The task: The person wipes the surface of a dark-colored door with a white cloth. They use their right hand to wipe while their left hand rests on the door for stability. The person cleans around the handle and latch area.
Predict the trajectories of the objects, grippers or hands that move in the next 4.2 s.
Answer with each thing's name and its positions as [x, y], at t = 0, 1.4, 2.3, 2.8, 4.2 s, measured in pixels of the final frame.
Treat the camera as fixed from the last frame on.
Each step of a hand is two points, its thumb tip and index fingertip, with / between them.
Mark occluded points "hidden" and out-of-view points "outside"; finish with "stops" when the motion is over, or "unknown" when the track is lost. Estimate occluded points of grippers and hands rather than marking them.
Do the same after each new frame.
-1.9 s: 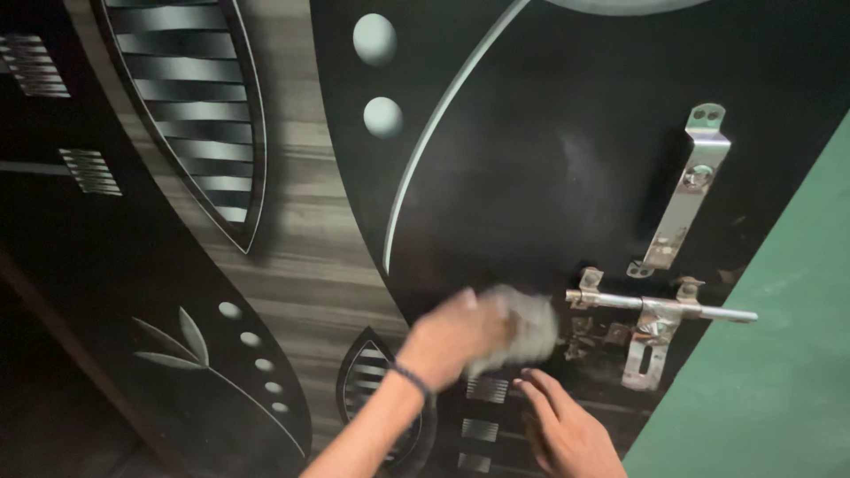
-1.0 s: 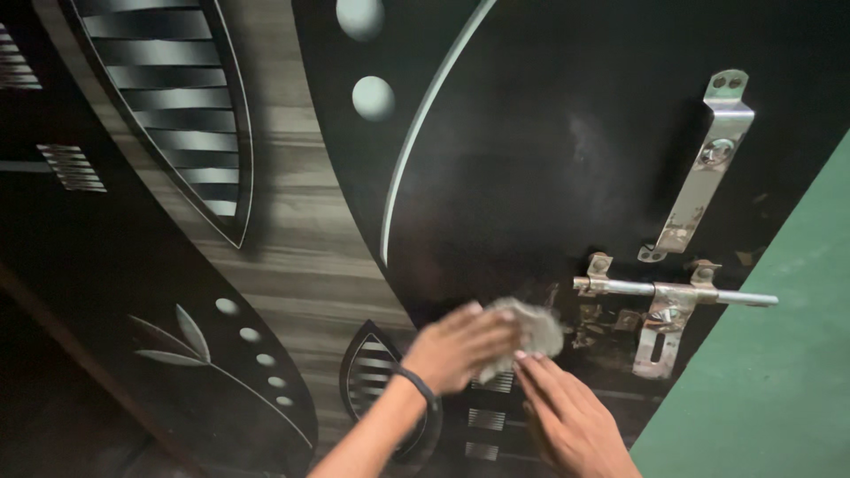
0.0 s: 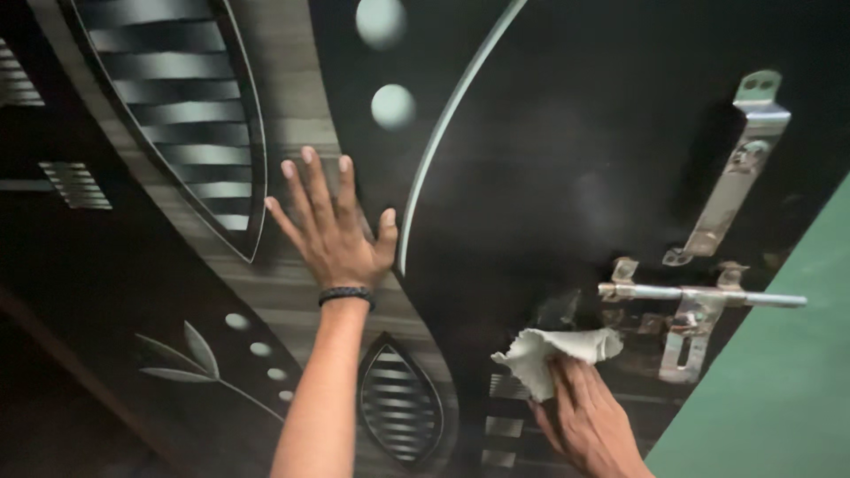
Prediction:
white cloth: [551, 356] [448, 256] [512, 253] [519, 247] [578, 355]
right hand: [539, 406]/[556, 358] [473, 304]/[424, 265] [515, 284]/[497, 233] [510, 291]/[496, 232] [569, 413]/[542, 367]

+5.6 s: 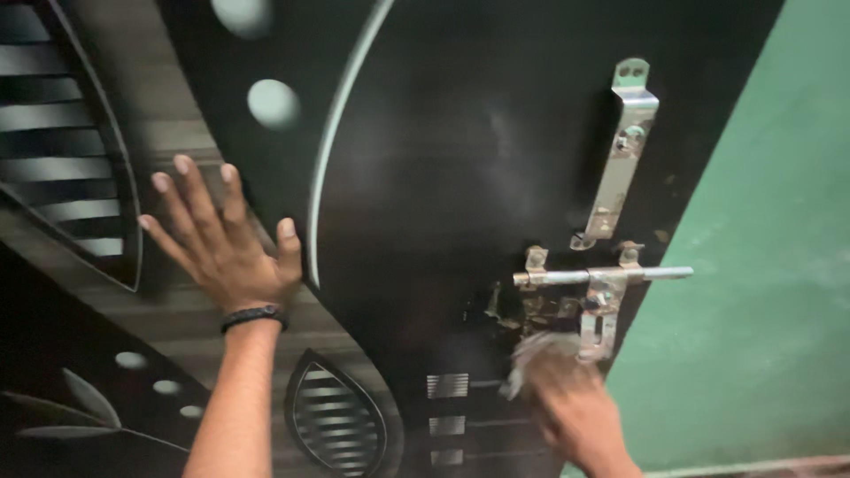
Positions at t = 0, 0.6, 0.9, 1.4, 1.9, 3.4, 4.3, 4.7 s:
white cloth: [547, 358] [545, 369] [594, 354] [578, 372] [489, 348] [294, 224] [358, 184] [416, 64]
left hand: [281, 216]/[227, 168] [285, 212]/[234, 164] [285, 212]/[235, 164] [289, 212]/[237, 164] [282, 231]/[227, 188] [324, 235]/[264, 185] [369, 219]/[356, 143] [419, 119]/outside
right hand: [537, 409]/[532, 359] [542, 416]/[545, 366] [565, 384]/[605, 337] [544, 403]/[583, 355] [492, 406]/[476, 347] [511, 398]/[486, 335] [512, 401]/[480, 333] [506, 405]/[479, 331]

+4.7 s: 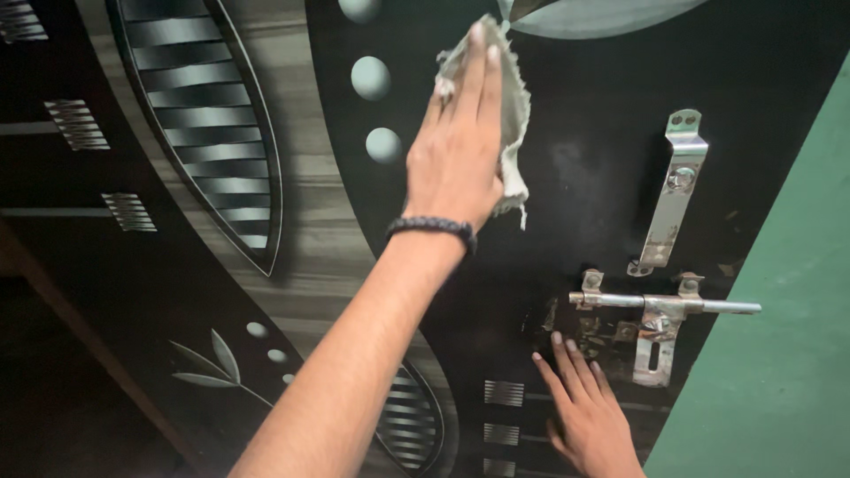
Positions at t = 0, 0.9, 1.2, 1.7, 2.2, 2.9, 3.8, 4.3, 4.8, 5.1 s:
white cloth: [489, 113] [445, 265] [425, 320] [411, 347] [382, 282] [324, 119] [370, 231] [466, 343] [530, 372] [545, 355]
left hand: [489, 154]/[484, 47] [445, 272]/[428, 223] [424, 319]/[406, 284] [419, 360]/[400, 321] [392, 299]/[363, 248] [326, 138]/[329, 74] [376, 261]/[384, 217] [465, 369]/[497, 343] [511, 415]/[545, 362] [534, 385]/[558, 343]
right hand: [555, 423]/[534, 346] [551, 431]/[533, 348] [550, 430]/[533, 347] [551, 432]/[534, 348] [552, 431]/[532, 350] [548, 435]/[529, 351] [541, 410]/[546, 401] [530, 422]/[522, 391] [525, 415]/[553, 365] [544, 420]/[523, 394]

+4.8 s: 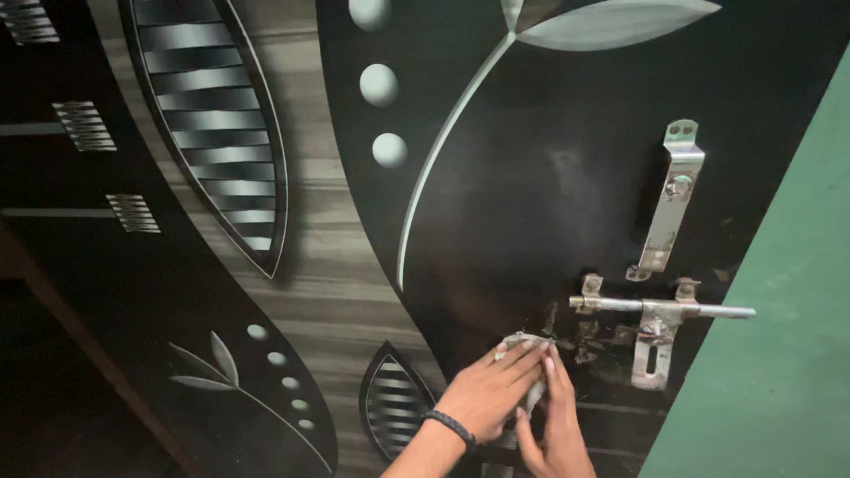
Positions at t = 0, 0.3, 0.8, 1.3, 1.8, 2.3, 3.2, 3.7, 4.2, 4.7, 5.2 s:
white cloth: [526, 368] [541, 350] [524, 368] [523, 352] [517, 364] [498, 353] [457, 224] [496, 207] [503, 201] [459, 265] [439, 269]
left hand: [507, 410]/[541, 358] [530, 380]/[554, 339] [529, 358]/[542, 331] [509, 326]/[515, 313] [374, 263]/[366, 256] [363, 256]/[364, 258] [360, 280]/[365, 264] [372, 248]/[375, 253] [372, 254]/[374, 257] [356, 284]/[361, 263] [355, 283]/[358, 266]
right hand: [521, 410]/[549, 360] [540, 415]/[519, 389] [544, 402]/[535, 364] [538, 410]/[525, 353] [511, 404]/[535, 367] [492, 348]/[514, 333] [440, 280]/[408, 246] [469, 256]/[445, 207] [483, 249]/[455, 211] [469, 303]/[433, 273] [444, 302]/[411, 267]

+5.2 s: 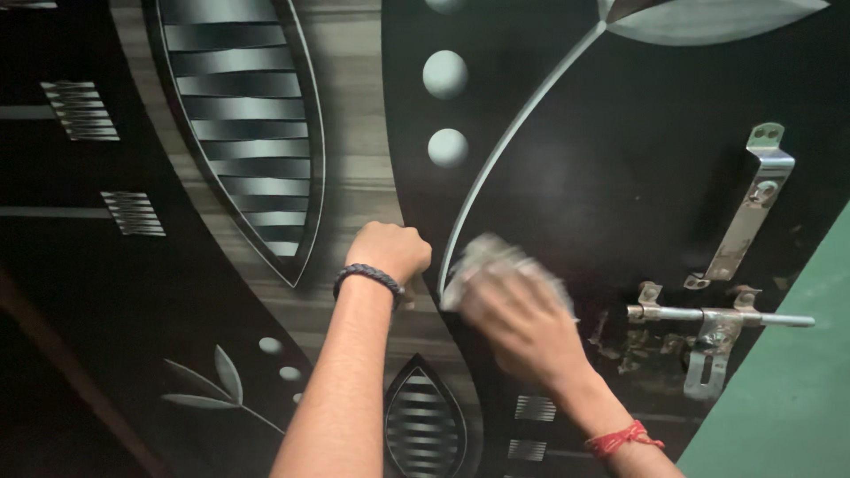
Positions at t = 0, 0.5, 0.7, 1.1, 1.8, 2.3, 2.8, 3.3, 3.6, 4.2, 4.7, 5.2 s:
white cloth: [502, 279] [544, 254] [547, 253] [562, 251] [553, 263] [570, 246] [555, 262] [585, 240] [540, 264] [544, 242] [535, 271] [543, 352]
right hand: [504, 314]/[475, 277] [515, 304]/[495, 265] [527, 299]/[514, 268] [533, 302]/[527, 258] [547, 307]/[555, 249] [564, 298]/[567, 240] [577, 310]/[570, 250] [593, 298]/[587, 231] [565, 302]/[540, 251] [556, 302]/[525, 245] [552, 312]/[537, 257] [562, 383]/[541, 349]

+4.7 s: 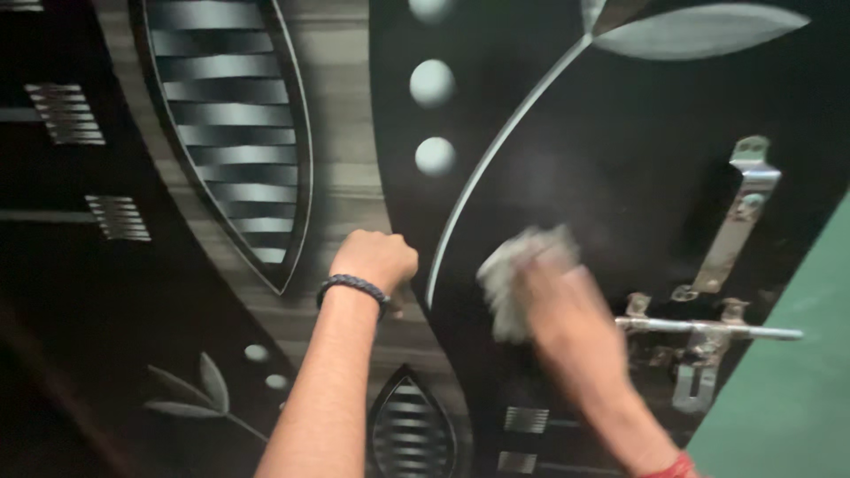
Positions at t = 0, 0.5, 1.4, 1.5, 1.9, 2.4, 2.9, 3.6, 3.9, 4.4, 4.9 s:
white cloth: [526, 275] [537, 355] [591, 391] [584, 390] [530, 403] [299, 366] [388, 397] [463, 372] [374, 298] [330, 253] [414, 250]
left hand: [388, 309]/[389, 279] [391, 306]/[392, 278] [404, 301]/[382, 291] [411, 323]/[382, 343] [559, 443]/[510, 386] [295, 365]/[270, 362] [435, 407]/[384, 396] [424, 399]/[471, 370] [439, 354]/[392, 292] [417, 345]/[373, 269] [450, 344]/[437, 264]
right hand: [543, 315]/[528, 260] [556, 387]/[534, 353] [617, 434]/[596, 383] [620, 431]/[593, 374] [569, 448]/[540, 390] [595, 424]/[557, 375] [587, 431]/[550, 375] [590, 436]/[551, 381] [588, 435]/[551, 383] [591, 433]/[553, 385] [588, 434]/[562, 385]

